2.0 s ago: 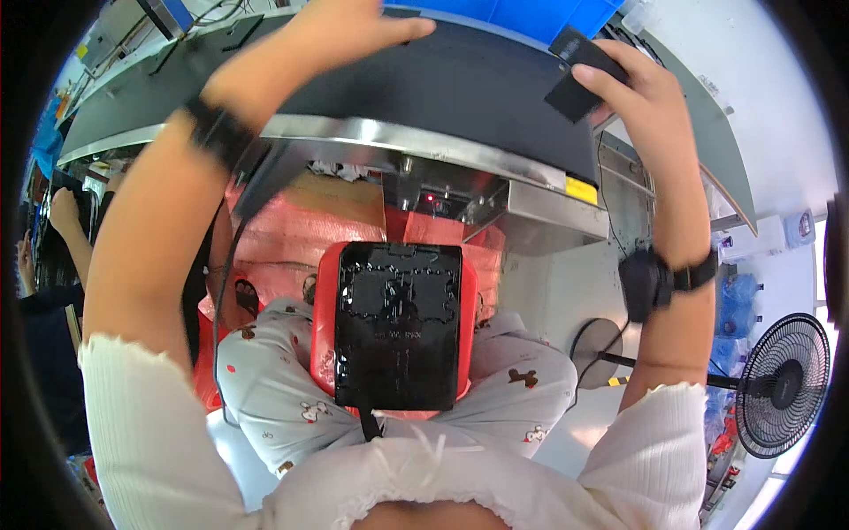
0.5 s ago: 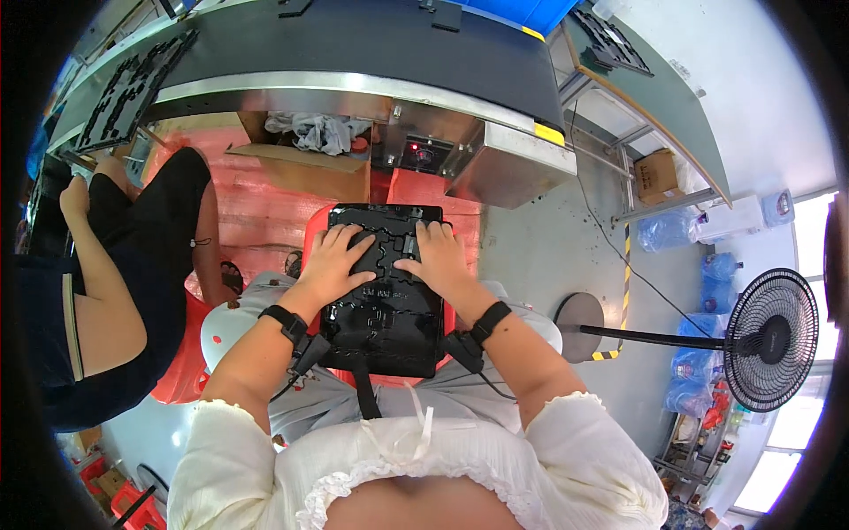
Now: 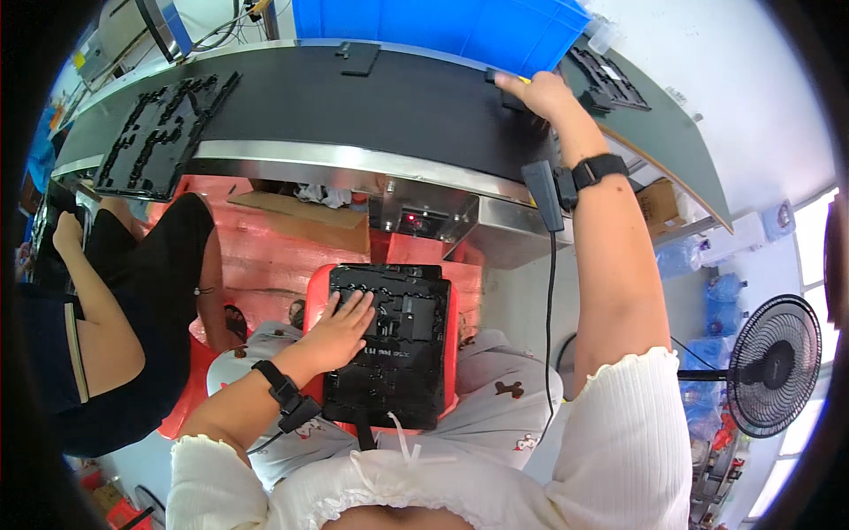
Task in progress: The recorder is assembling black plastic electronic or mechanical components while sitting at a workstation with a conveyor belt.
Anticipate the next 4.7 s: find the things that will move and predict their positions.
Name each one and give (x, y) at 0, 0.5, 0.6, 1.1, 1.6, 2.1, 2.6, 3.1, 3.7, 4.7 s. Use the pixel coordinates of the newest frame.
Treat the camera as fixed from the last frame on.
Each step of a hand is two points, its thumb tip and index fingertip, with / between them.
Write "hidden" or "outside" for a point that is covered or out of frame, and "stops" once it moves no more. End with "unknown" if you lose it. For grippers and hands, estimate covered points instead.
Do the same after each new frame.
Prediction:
small black plastic part: (512, 90) (572, 110) (577, 197) (410, 386) (414, 364) (413, 371) hidden hidden hidden hidden
small black plastic part: (358, 58) (435, 75) (423, 114) (363, 361) (359, 362) (359, 364) hidden hidden hidden hidden
black molded plastic tray: (165, 132) (165, 132) (165, 132) (165, 132) (165, 132) (414, 192) (395, 335) (384, 332) (385, 341) (387, 345)
small black plastic part: hidden hidden hidden hidden hidden hidden hidden hidden (287, 55) (441, 68)
small black plastic part: hidden hidden hidden hidden hidden hidden hidden hidden (194, 72) (305, 51)
left hand: (361, 341)/(374, 311) (445, 96)/(452, 65) (454, 98)/(455, 70) (375, 397)/(383, 349) (363, 393)/(365, 355) (359, 401)/(363, 368) (306, 349)/(307, 336) (333, 343)/(324, 333) (331, 355)/(325, 348) (303, 62)/(318, 26)
right hand: (503, 88)/(534, 84) (583, 107)/(590, 128) (584, 202)/(592, 217) (411, 388)/(424, 394) (427, 345)/(449, 329) (498, 224)/(510, 180) (377, 436)/(362, 408) (433, 351)/(450, 348) (426, 379)/(444, 391) (442, 85)/(454, 53)

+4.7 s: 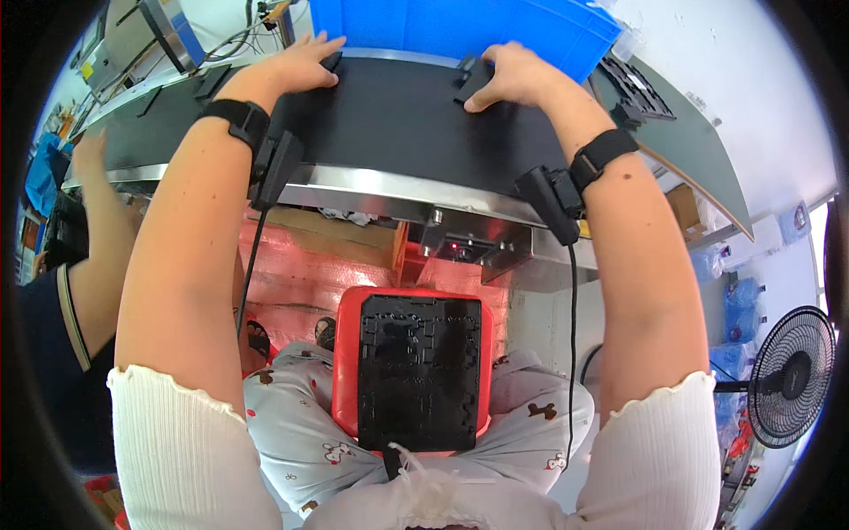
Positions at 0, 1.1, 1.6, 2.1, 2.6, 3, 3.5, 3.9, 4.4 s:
small black plastic part: (474, 79) (451, 338) stops
small black plastic part: (328, 61) (389, 331) (389, 330) (394, 334) stops
small black plastic part: (212, 82) (212, 82) (212, 82) (212, 82) (212, 82) (593, 124) (441, 387) (444, 376) (445, 374)
small black plastic part: (147, 102) (147, 102) (147, 102) (147, 102) (392, 81) (416, 355) (385, 398) (398, 396) (389, 390)
black molded plastic tray: hidden (145, 172) (145, 172) (145, 172) (145, 172) (145, 172) (145, 172) (145, 172) (491, 218)
left hand: (326, 72)/(340, 34) (406, 361)/(403, 316) (397, 356)/(402, 325) (359, 115)/(351, 78) (412, 101)/(411, 60) (422, 406)/(443, 336) (391, 425)/(400, 386) (406, 416)/(418, 393) (437, 428)/(450, 405)
right hand: (478, 99)/(488, 65) (438, 385)/(438, 362) (540, 492)/(545, 492) (646, 434)/(638, 434) (593, 102)/(604, 98) (608, 110)/(610, 124) (449, 402)/(453, 395) (450, 428)/(440, 408) (550, 242)/(538, 186)

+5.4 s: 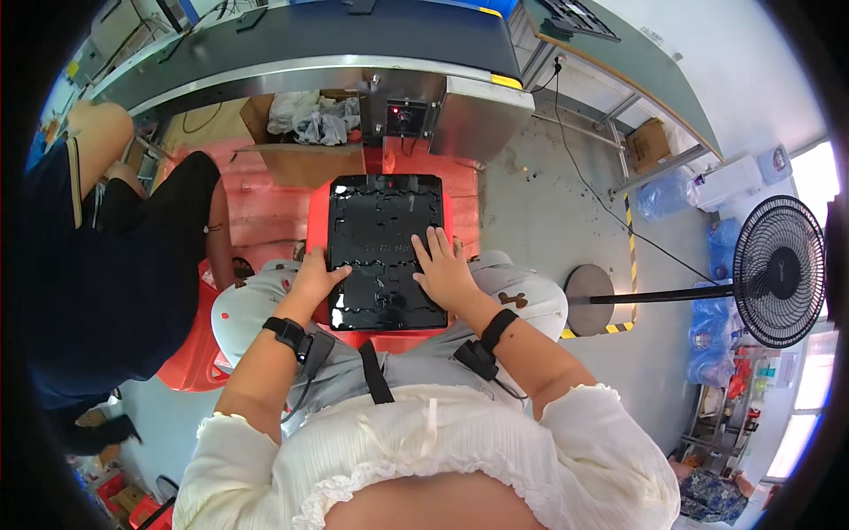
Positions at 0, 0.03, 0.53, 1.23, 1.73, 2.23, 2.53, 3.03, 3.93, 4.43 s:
small black plastic part: (359, 5) (359, 5) (359, 5) (510, 16) (411, 204) stops
small black plastic part: (249, 20) (249, 20) (249, 20) (381, 12) (361, 63) (358, 216) (357, 217) (359, 210) stops
small black plastic part: (171, 49) (171, 49) (171, 49) (171, 49) (171, 49) (171, 49) (171, 49) (482, 18) (415, 281) (415, 278)
small black plastic part: hidden hidden hidden (236, 7) (236, 7) (236, 7) (236, 7) (236, 7) (315, 204) (357, 281)
left hand: (346, 270)/(324, 254) (345, 269)/(324, 254) (323, 207)/(310, 191) (390, 23)/(385, 0) (387, 82)/(360, 38) (371, 240)/(364, 200) (376, 247)/(364, 209) (344, 96)/(350, 65) (433, 38)/(409, 13) (360, 316)/(364, 271)
right hand: (417, 276)/(416, 236) (417, 275)/(415, 235) (436, 178)/(429, 154) (503, 16)/(506, 5) (407, 226)/(404, 194) (409, 241)/(409, 218) (434, 12)/(423, 12) (478, 17)/(475, 2) (437, 321)/(421, 293) (427, 269)/(420, 246)

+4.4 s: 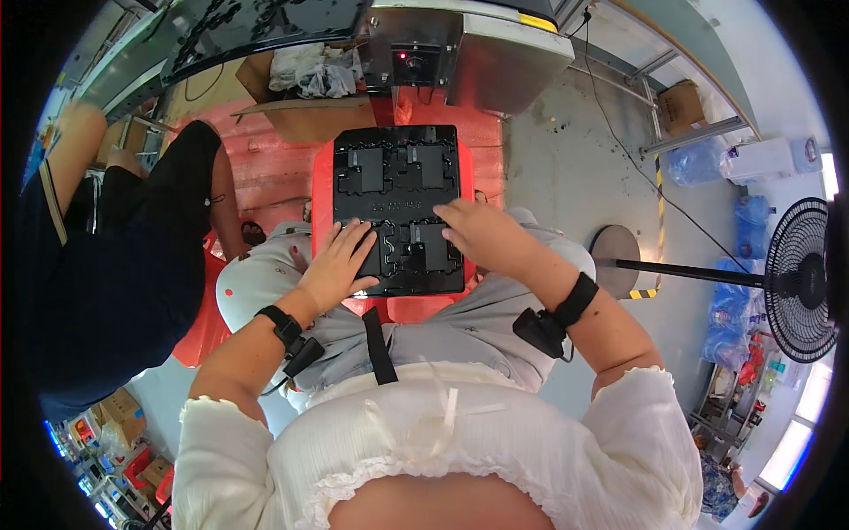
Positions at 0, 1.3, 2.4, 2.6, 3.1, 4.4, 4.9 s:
black molded plastic tray: (265, 26) (395, 217) (397, 209) stops
small black plastic part: hidden hidden hidden hidden outside (427, 160) (426, 165)
left hand: (372, 285)/(375, 236) (334, 233)/(331, 232) (290, 264)/(317, 237) (272, 338)/(312, 332) (190, 294)/(196, 298) (353, 186)/(365, 143) (362, 201)/(381, 170)
right hand: (444, 236)/(436, 210) (418, 268)/(425, 244) (462, 162)/(475, 160) outside outside (442, 162)/(429, 137) outside

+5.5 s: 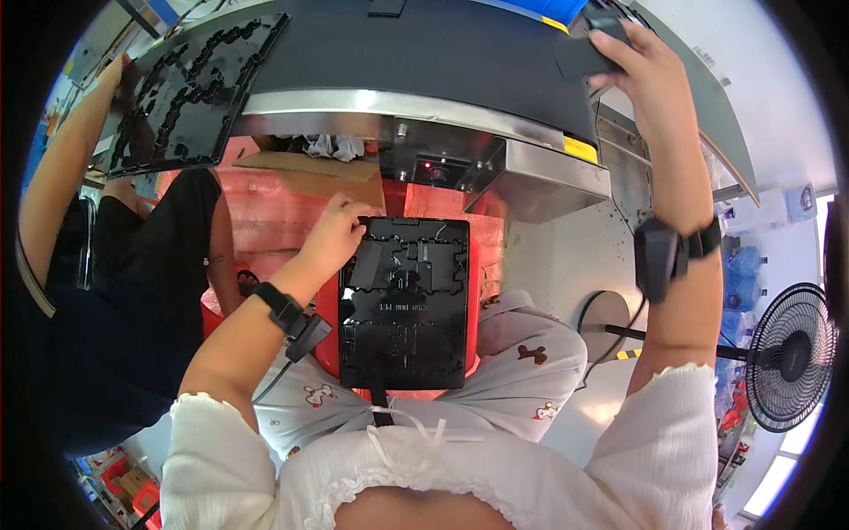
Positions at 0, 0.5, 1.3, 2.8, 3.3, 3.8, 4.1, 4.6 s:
small black plastic part: (590, 49) (527, 322) (431, 336) (435, 342) hidden hidden hidden hidden
small black plastic part: (386, 7) (464, 13) (363, 336) (374, 341) hidden hidden hidden hidden
black molded plastic tray: (190, 93) (190, 93) (190, 93) (574, 254) (403, 303) stops
small black plastic part: hidden hidden hidden (357, 26) (357, 26) (551, 38) (596, 47) (463, 277)
small black plastic part: hidden hidden hidden (154, 82) (154, 82) (154, 82) (154, 82) (495, 19)
left hand: (365, 226)/(370, 209) (462, 31)/outside (367, 357)/(372, 315) (400, 296)/(398, 257) (340, 280)/(334, 265) (350, 306)/(340, 274) (357, 195)/(348, 195) (488, 37)/(486, 4)
right hand: (595, 32)/(591, 21) (545, 318)/(525, 280) (435, 342)/(432, 316) (570, 356)/(600, 304) (400, 390)/(377, 343) (529, 21)/(552, 33) (582, 22)/(586, 34) (462, 262)/(458, 255)

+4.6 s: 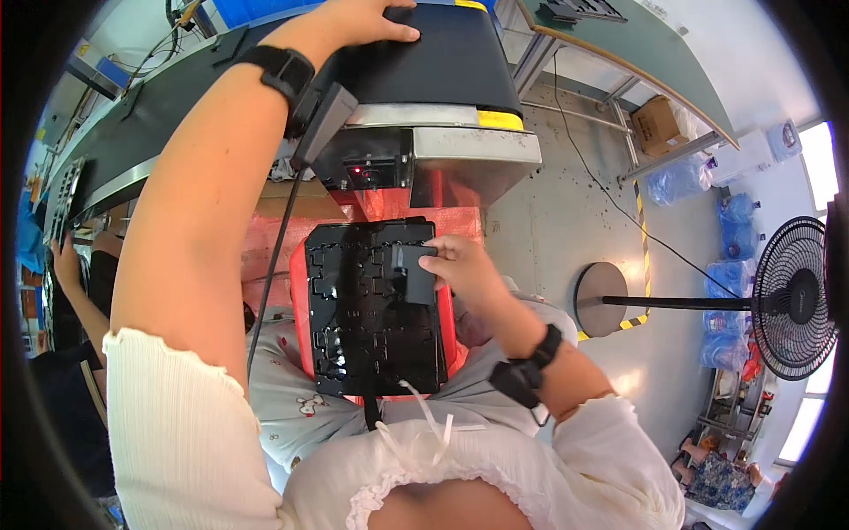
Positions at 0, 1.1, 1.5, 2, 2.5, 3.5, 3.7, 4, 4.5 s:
small black plastic part: (415, 272) (398, 276) stops
small black plastic part: (397, 16) (340, 274) stops
small black plastic part: (228, 46) (228, 46) (468, 19) (521, 223) (408, 344) (410, 337) (414, 340) (412, 331) (411, 322)
small black plastic part: (130, 102) (130, 102) (130, 102) (223, 231) (347, 340) (344, 346) stops
black molded plastic tray: (62, 201) (62, 201) (62, 201) (62, 201) (62, 201) (62, 201) (62, 201) (415, 131) (577, 462)
left hand: (404, 34)/(401, 2) (347, 294)/(355, 268) (287, 134)/(293, 115) (351, 36)/(336, 8) (356, 363)/(361, 315) (365, 367)/(363, 334) (359, 368)/(356, 336) (410, 358)/(421, 334) (418, 347)/(409, 314)
right hand: (419, 258)/(416, 252) (379, 245)/(386, 213) (443, 8)/(484, 15) (526, 190)/(525, 192) (425, 341)/(439, 318) (426, 318)/(444, 303) (459, 201)/(466, 135) (478, 162)/(466, 108) (636, 243)/(646, 202)

